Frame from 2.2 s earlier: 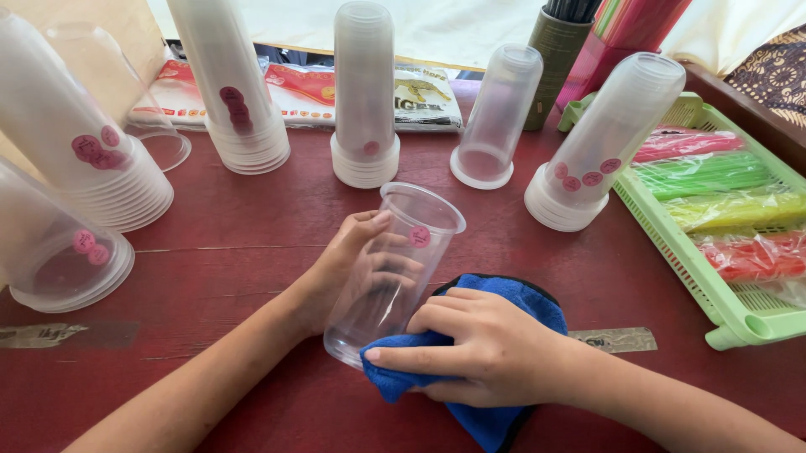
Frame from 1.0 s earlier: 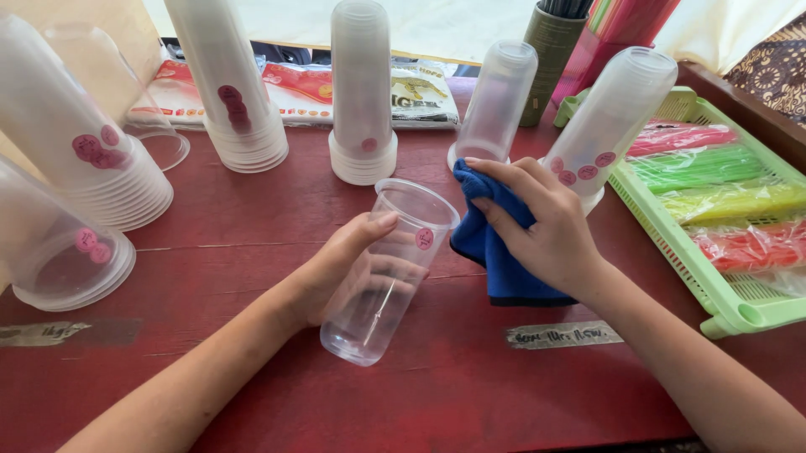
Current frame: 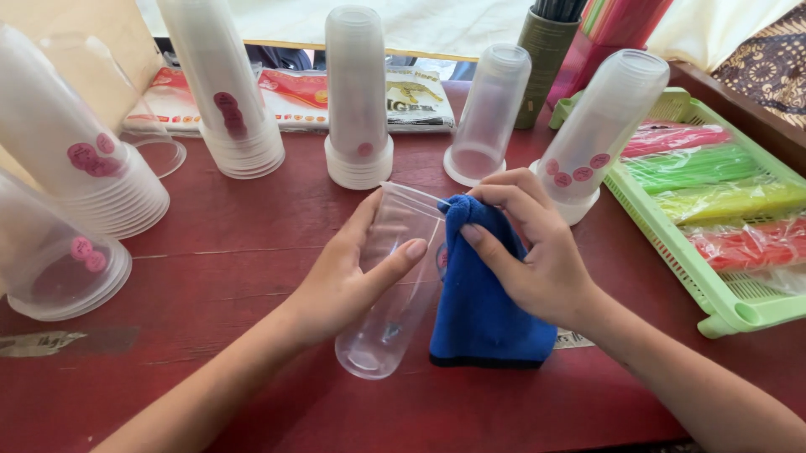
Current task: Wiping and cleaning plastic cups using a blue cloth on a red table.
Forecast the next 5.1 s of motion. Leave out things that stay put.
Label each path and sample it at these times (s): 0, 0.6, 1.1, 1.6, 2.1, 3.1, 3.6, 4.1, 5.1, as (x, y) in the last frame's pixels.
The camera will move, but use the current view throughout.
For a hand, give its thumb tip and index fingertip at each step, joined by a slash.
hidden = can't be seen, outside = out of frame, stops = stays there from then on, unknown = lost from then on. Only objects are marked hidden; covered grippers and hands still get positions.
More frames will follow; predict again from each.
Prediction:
clear plastic cup with pink sticker: (393, 282) (416, 250) (414, 239) (415, 239) (407, 249) (402, 256) (392, 267) (371, 252) (263, 170)
blue cloth with black trim: (485, 289) (493, 270) (486, 271) (487, 273) (492, 270) (487, 277) (475, 283) (474, 284) (448, 330)
left hand: (425, 248)/(388, 189) (431, 294)/(404, 189) (435, 280)/(393, 172) (435, 281)/(414, 188) (386, 233)/(412, 207) (394, 219)/(399, 194) (357, 190)/(408, 202) (320, 178)/(394, 203) (182, 168)/(204, 133)
right hand: (463, 226)/(462, 198) (487, 208)/(488, 181) (486, 207)/(492, 187) (490, 209)/(498, 182) (486, 195)/(488, 174) (492, 203)/(497, 183) (476, 212)/(483, 189) (463, 222)/(456, 196) (418, 320)/(398, 260)

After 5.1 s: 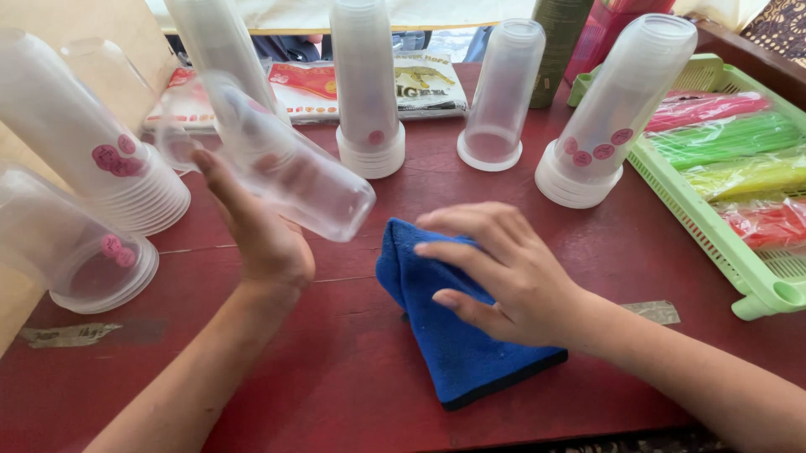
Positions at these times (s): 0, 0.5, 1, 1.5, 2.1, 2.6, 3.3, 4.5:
clear plastic cup with pink sticker: (275, 164) (282, 157) (450, 224) (478, 207) (472, 212) (480, 200) (592, 132) (448, 203)
blue cloth with black trim: (463, 317) (455, 312) (474, 325) (483, 311) (477, 316) (482, 325) (458, 279) (427, 280)
left hand: (196, 165)/(217, 130) (202, 160)/(264, 135) (429, 266)/(405, 171) (447, 322)/(434, 231) (441, 308)/(421, 230) (423, 275)/(426, 268) (401, 217)/(399, 226) (391, 242)/(409, 179)
right hand: (433, 308)/(411, 249) (415, 331)/(397, 249) (433, 301)/(435, 195) (447, 264)/(437, 217) (455, 281)/(447, 197) (455, 265)/(462, 179) (558, 190)/(540, 128) (428, 282)/(443, 186)

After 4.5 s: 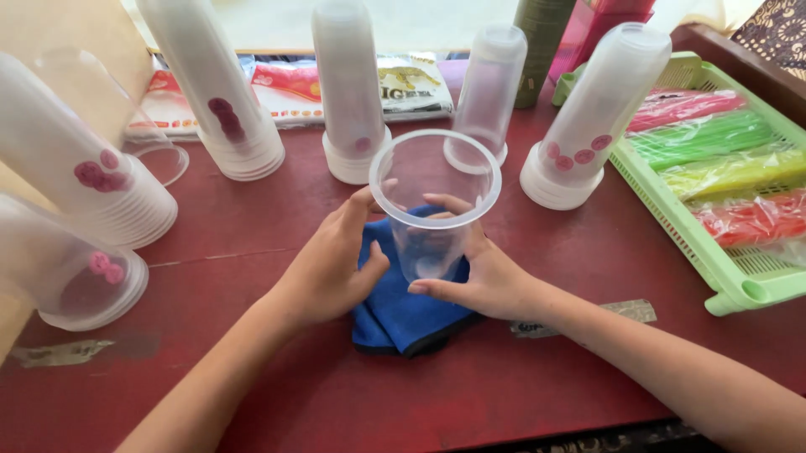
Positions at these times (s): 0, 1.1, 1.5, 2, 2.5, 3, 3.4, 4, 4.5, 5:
clear plastic cup with pink sticker: (432, 210) (420, 202) (423, 203) (417, 215) (421, 206) (417, 201) (451, 202) (438, 213) (441, 206) (436, 199)
left hand: (377, 249)/(393, 188) (416, 299)/(400, 219) (423, 317)/(395, 216) (417, 317)/(395, 218) (415, 317)/(401, 216) (413, 314)/(399, 219) (414, 314)/(401, 220) (414, 313)/(398, 227) stops
right hand: (414, 288)/(427, 193) (415, 271)/(427, 186) (418, 273)/(422, 200) (415, 287)/(417, 205) (420, 280)/(421, 196) (417, 266)/(410, 196) (419, 275)/(421, 197) (411, 282)/(403, 209) (422, 277)/(417, 209) (417, 272)/(406, 198)

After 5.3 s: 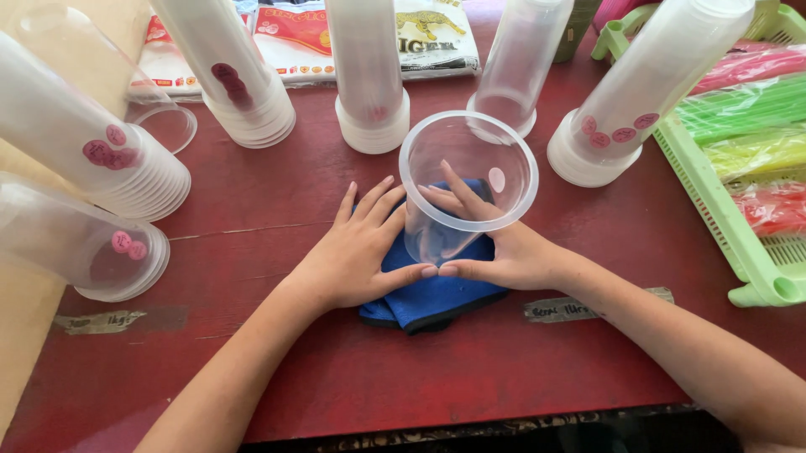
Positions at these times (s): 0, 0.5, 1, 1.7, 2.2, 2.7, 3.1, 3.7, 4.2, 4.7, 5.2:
clear plastic cup with pink sticker: (458, 193) (473, 180) (442, 178) (440, 186) (425, 188) (430, 176) (434, 176) (433, 178) (428, 165) (427, 198) (420, 191)
left hand: (432, 274)/(421, 200) (434, 267)/(423, 194) (438, 257)/(406, 173) (437, 257)/(410, 169) (435, 263)/(417, 174) (423, 263)/(407, 175) (424, 264)/(406, 177) (427, 262)/(406, 187) (424, 259)/(400, 174) (428, 267)/(419, 188) (428, 266)/(422, 189)
right hand: (441, 274)/(439, 166) (446, 261)/(458, 178) (441, 258)/(445, 180) (441, 266)/(440, 191) (441, 259)/(446, 194) (439, 250)/(441, 187) (438, 255)/(439, 185) (434, 258)/(439, 193) (438, 251)/(433, 189) (439, 264)/(431, 202) (437, 263)/(437, 203)

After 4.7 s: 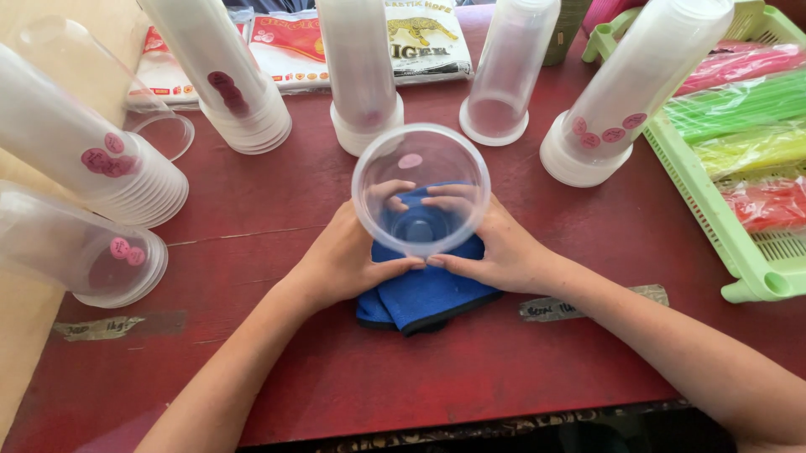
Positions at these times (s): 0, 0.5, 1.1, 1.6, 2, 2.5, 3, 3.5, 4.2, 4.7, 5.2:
clear plastic cup with pink sticker: (421, 199) (414, 192) (411, 186) (410, 177) (412, 186) (404, 180) (400, 172) (409, 171) (420, 181) (431, 183) (412, 182)
left hand: (423, 267)/(412, 189) (422, 265)/(415, 190) (411, 268)/(394, 214) (411, 256)/(397, 190) (412, 266)/(405, 201) (402, 257)/(390, 191) (409, 252)/(396, 181) (413, 254)/(400, 204) (419, 271)/(413, 210) stops
right hand: (434, 263)/(424, 203) (432, 263)/(431, 204) (427, 271)/(424, 219) (427, 279)/(428, 204) (428, 283)/(427, 202) (428, 279)/(428, 215) (428, 280)/(426, 199) (428, 276)/(427, 197) (433, 268)/(431, 211) (437, 266)/(435, 211) (434, 274)/(430, 209)

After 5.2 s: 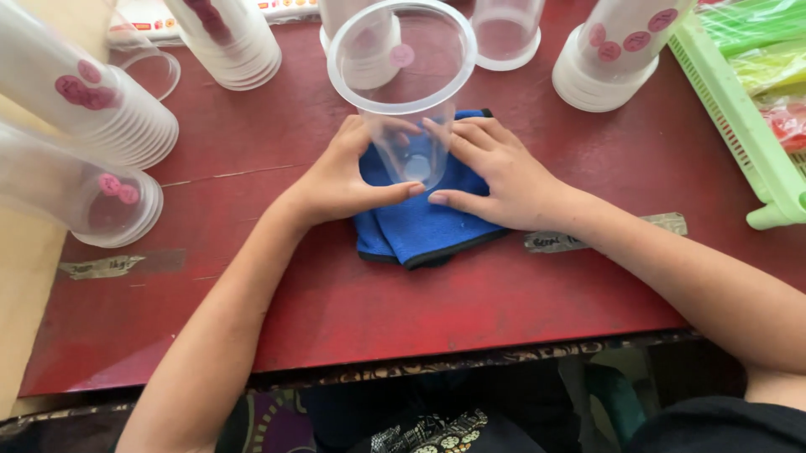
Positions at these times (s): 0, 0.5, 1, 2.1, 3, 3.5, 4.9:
clear plastic cup with pink sticker: (407, 96) (432, 111) (436, 104) (503, 129) (407, 88) (408, 98) (416, 98)
left hand: (418, 194)/(414, 131) (435, 209)/(432, 144) (435, 203)/(421, 126) (435, 187)/(415, 104) (409, 149)/(326, 70) (419, 153)/(354, 85) (410, 139)/(389, 92)
right hand: (433, 199)/(427, 129) (435, 230)/(439, 125) (428, 234)/(444, 111) (445, 199)/(455, 90) (472, 119)/(506, 61) (440, 164)/(454, 72) (451, 184)/(498, 102)

